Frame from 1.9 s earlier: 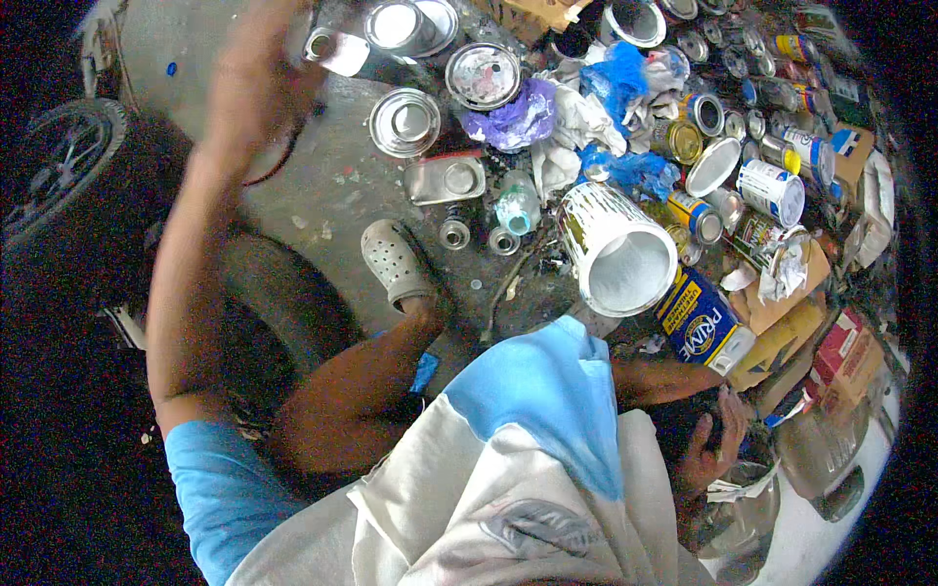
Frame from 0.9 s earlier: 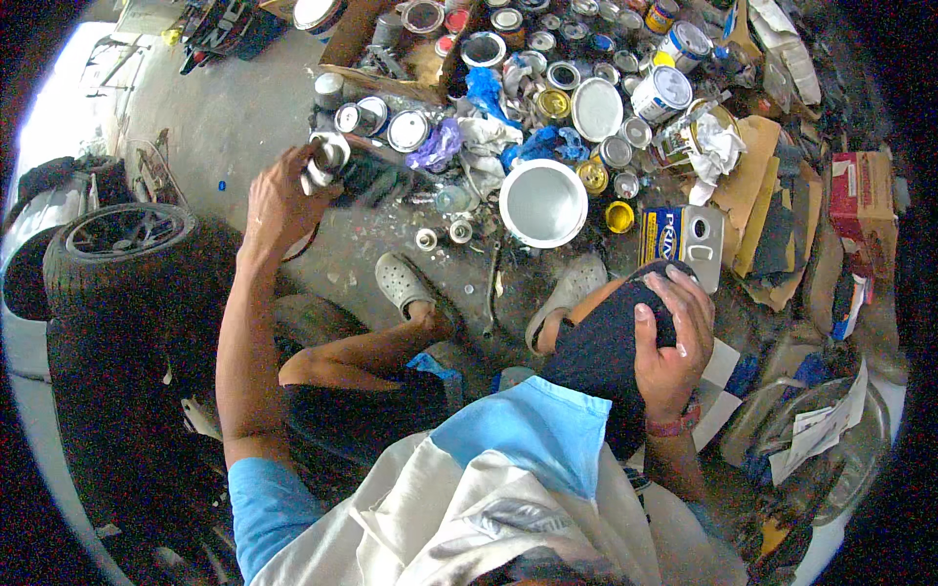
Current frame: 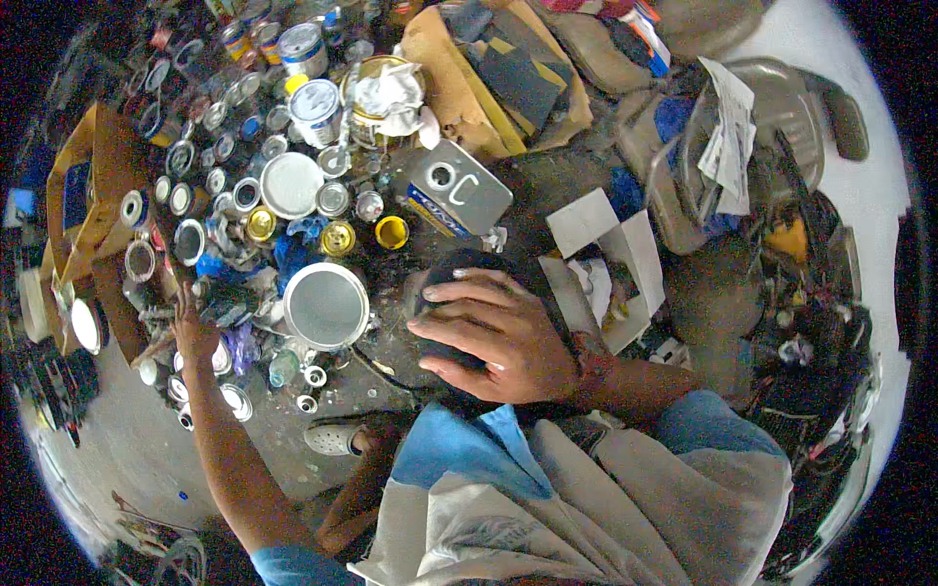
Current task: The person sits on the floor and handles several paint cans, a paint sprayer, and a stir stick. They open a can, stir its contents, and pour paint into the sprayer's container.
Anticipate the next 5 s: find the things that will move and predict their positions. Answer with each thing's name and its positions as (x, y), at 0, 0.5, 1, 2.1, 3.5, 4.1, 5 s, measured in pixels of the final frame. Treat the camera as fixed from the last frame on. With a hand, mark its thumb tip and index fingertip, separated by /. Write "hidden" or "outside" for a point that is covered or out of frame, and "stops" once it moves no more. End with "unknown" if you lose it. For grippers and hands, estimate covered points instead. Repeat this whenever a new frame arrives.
brown and red cardboard box: outside outside outside outside outside (602, 0) (598, 6)
right hand: (432, 366)/(415, 326) (560, 293)/(553, 274) (655, 176)/(643, 164) outside (575, 31)/(571, 27) (568, 68)/(561, 59) (533, 201)/(530, 178)

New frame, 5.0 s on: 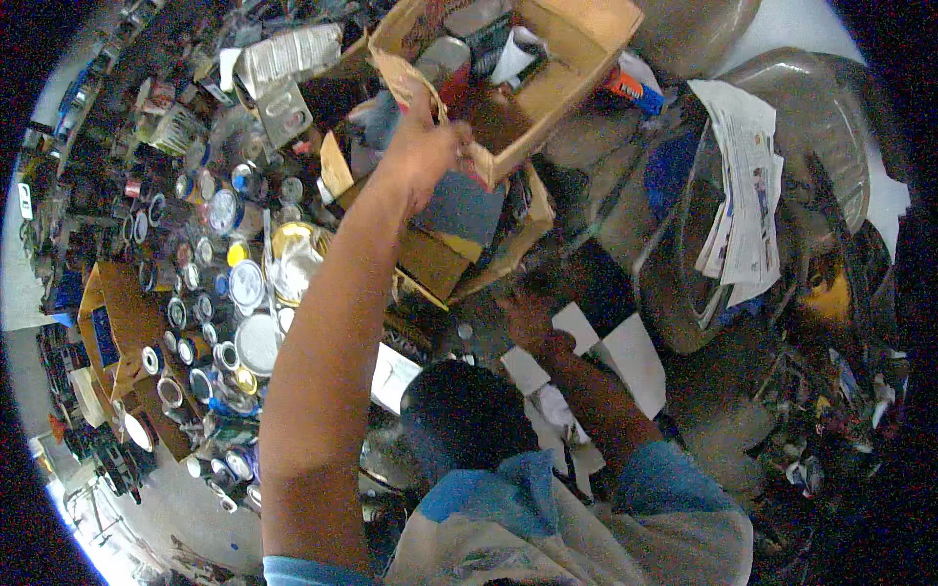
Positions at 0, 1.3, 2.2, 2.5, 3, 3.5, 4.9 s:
brown and red cardboard box: (501, 73) (513, 42) (524, 33) stops
orange and green rectangular can: (444, 69) outside (568, 251) (487, 274) (276, 404) outside (358, 507)
small metal-topped jar: (531, 278) (513, 315) stops
left hand: (472, 133)/(426, 87) (501, 39)/(451, 25) (545, 190)/(529, 160) (473, 306)/(454, 240) (317, 427)/(254, 413) outside/(208, 585) (338, 517)/(334, 506)
right hand: (503, 317)/(496, 293) outside (602, 246)/(628, 211) (523, 235)/(535, 164) (276, 462)/(281, 317) outside (243, 536)/(216, 519)

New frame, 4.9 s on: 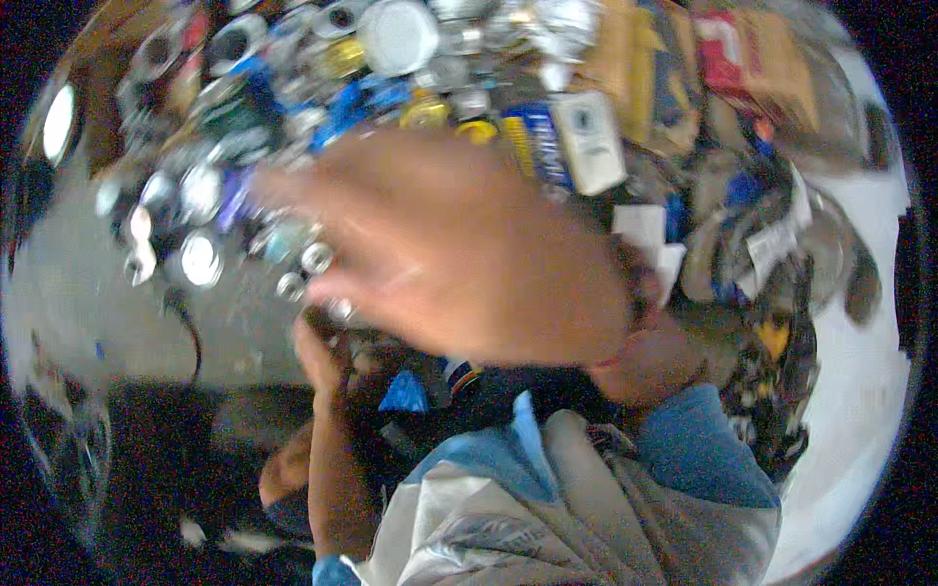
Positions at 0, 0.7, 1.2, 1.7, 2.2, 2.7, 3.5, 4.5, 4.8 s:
white cardboard box: (645, 256) (645, 256) (645, 256) (645, 256) (645, 256) (645, 256) (637, 287) (604, 284) (606, 285)
white rag: (611, 284) (611, 284) (611, 284) (611, 284) (611, 284) (611, 284) (611, 284) (611, 284) (585, 274)
left hand: (326, 317)/(314, 301) (226, 416)/(200, 399) (258, 517)/(244, 504) (273, 530)/(256, 514) (270, 540)/(251, 520) (175, 431)/(159, 410) (165, 395)/(158, 378) (149, 390)/(147, 379) (150, 395)/(145, 377)
right hand: (352, 278)/(300, 200) (545, 229)/(547, 218) (535, 199)/(540, 188) (510, 256)/(513, 248) (519, 267)/(526, 255) (566, 317)/(574, 301) (594, 339)/(614, 325) (561, 305)/(571, 298) (583, 275)/(583, 257)

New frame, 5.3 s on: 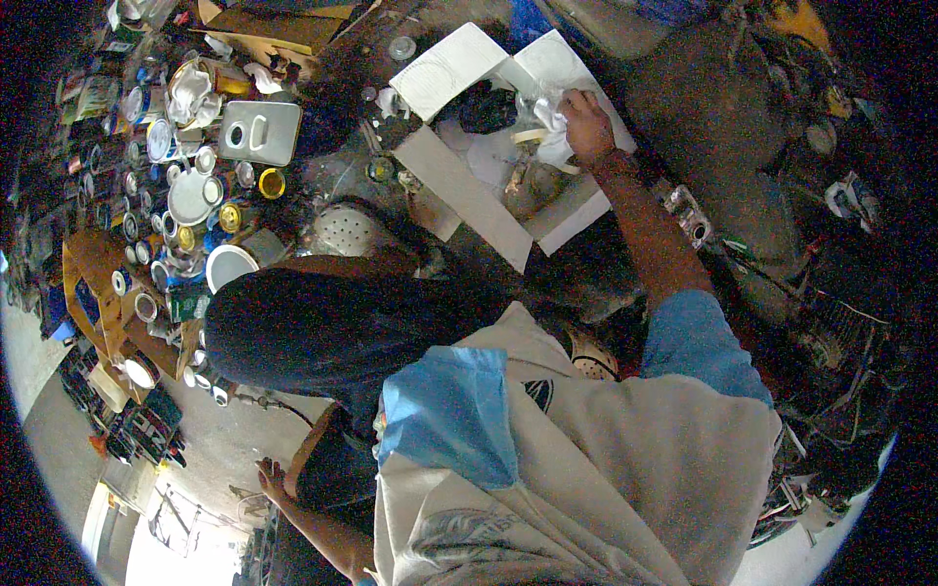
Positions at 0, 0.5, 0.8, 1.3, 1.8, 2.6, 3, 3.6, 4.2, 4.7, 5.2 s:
white cardboard box: (513, 144) (513, 144) (513, 144) (513, 144) (511, 136) (542, 138) (546, 130) (483, 145) stops
white rag: (554, 129) (520, 114) (542, 155) stops
left hand: (254, 460)/(257, 452) (255, 462)/(256, 455) (257, 464)/(257, 456) (265, 467)/(264, 459) (262, 467)/(266, 460) (274, 465)/(281, 457) (283, 467)/(292, 462) (281, 464)/(291, 460) (301, 478)/(306, 471) (287, 471)/(291, 465) (265, 461)/(266, 455)
right hand: (569, 116)/(560, 105) (532, 130)/(527, 116) (491, 134)/(469, 111) (491, 138)/(498, 110) (453, 178)/(468, 148) (486, 142)/(500, 131) (485, 124)/(508, 108) (237, 101)/(236, 75) (285, 139)/(240, 93) (252, 129)/(245, 103) (244, 169)/(259, 156)

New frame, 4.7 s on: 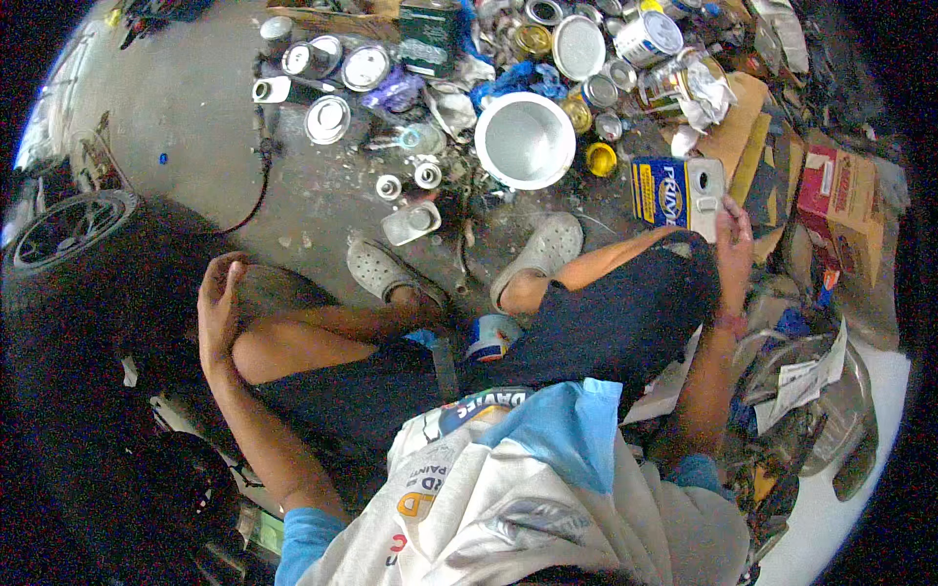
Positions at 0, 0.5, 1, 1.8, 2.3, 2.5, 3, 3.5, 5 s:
blue and yellow PRIME can: (677, 195) (677, 195) (677, 195) (662, 182) (669, 163) (685, 161) (692, 168) (703, 178) (698, 173)
left hand: (238, 264)/(241, 258) (248, 230)/(249, 221) (208, 293)/(206, 272) (192, 287)/(190, 280) (194, 289)/(200, 282) (193, 287)/(197, 281) (197, 284)/(201, 277) (207, 292)/(209, 284) (197, 282)/(194, 272)
right hand: (712, 216)/(723, 200) (728, 272)/(729, 280) (660, 309)/(669, 298) (632, 205)/(693, 216) (644, 187)/(702, 197) (671, 191)/(722, 179) (683, 196)/(731, 188) (681, 209)/(731, 224) (599, 328)/(628, 344)

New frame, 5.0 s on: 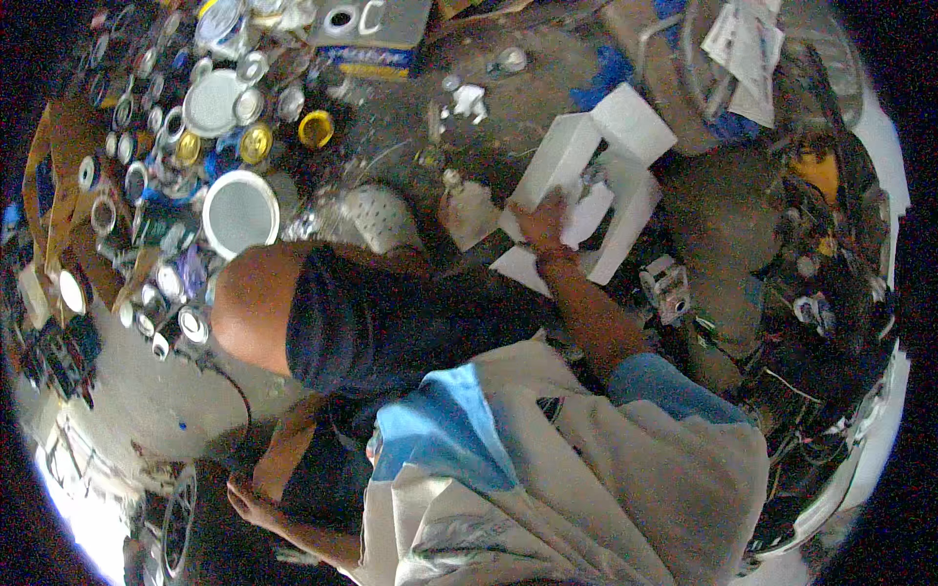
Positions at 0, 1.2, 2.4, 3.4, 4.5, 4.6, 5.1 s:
white cardboard box: (589, 190) (559, 135) (538, 143) (533, 144) (587, 180) (593, 169) (785, 91)
right hand: (516, 205)/(558, 186) (492, 179)/(535, 151) (459, 226)/(461, 201) (479, 228)/(487, 200) (496, 225)/(496, 221) (501, 220)/(506, 222) (642, 47)/(657, 58)

